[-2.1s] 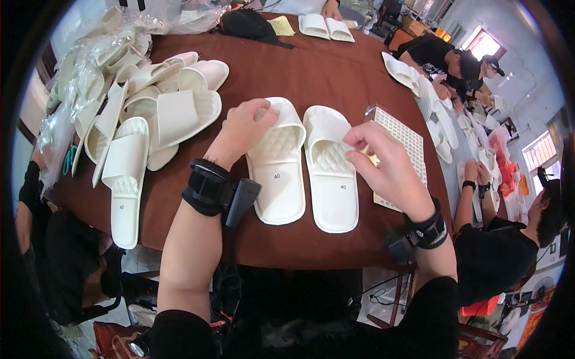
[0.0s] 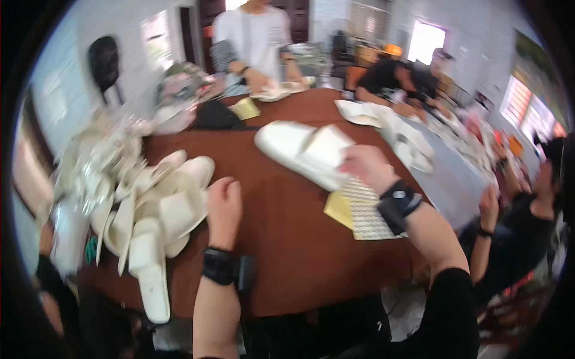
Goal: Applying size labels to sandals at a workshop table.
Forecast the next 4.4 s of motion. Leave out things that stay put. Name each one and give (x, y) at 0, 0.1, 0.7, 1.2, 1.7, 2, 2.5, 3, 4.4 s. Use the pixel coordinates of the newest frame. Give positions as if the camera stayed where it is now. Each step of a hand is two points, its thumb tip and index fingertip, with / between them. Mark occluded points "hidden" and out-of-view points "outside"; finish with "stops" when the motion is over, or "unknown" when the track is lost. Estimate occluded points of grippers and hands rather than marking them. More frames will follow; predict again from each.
pair of white sandals: (305, 153) (355, 116) hidden hidden hidden hidden hidden hidden hidden
pile of cream sandals: (155, 202) (155, 202) (155, 202) (155, 202) (160, 197) (172, 189) (238, 158) (259, 148) (240, 156)
cream sandal with size label: (148, 267) (148, 267) (148, 267) (148, 267) (160, 266) (186, 250) (287, 207) (323, 188) (335, 142)
cream slide sandal: (182, 214) (182, 214) (182, 214) (182, 214) (184, 208) (212, 186) (301, 145) (335, 139) (363, 91)
left hand: (235, 184)/(231, 181) (242, 181)/(238, 177) (146, 185)/(135, 176) (130, 239)/(121, 235) (146, 235)/(139, 233) (172, 221)/(162, 221) (272, 173)/(258, 175) (302, 150)/(291, 155) (230, 266)/(221, 255)
right hand: (344, 155)/(345, 159) (380, 133)/(380, 134) (344, 178)/(332, 167) (237, 206)/(238, 189) (198, 201)/(198, 199) (227, 181)/(225, 180) (318, 139)/(312, 142) (346, 144)/(341, 154) (366, 92)/(356, 82)

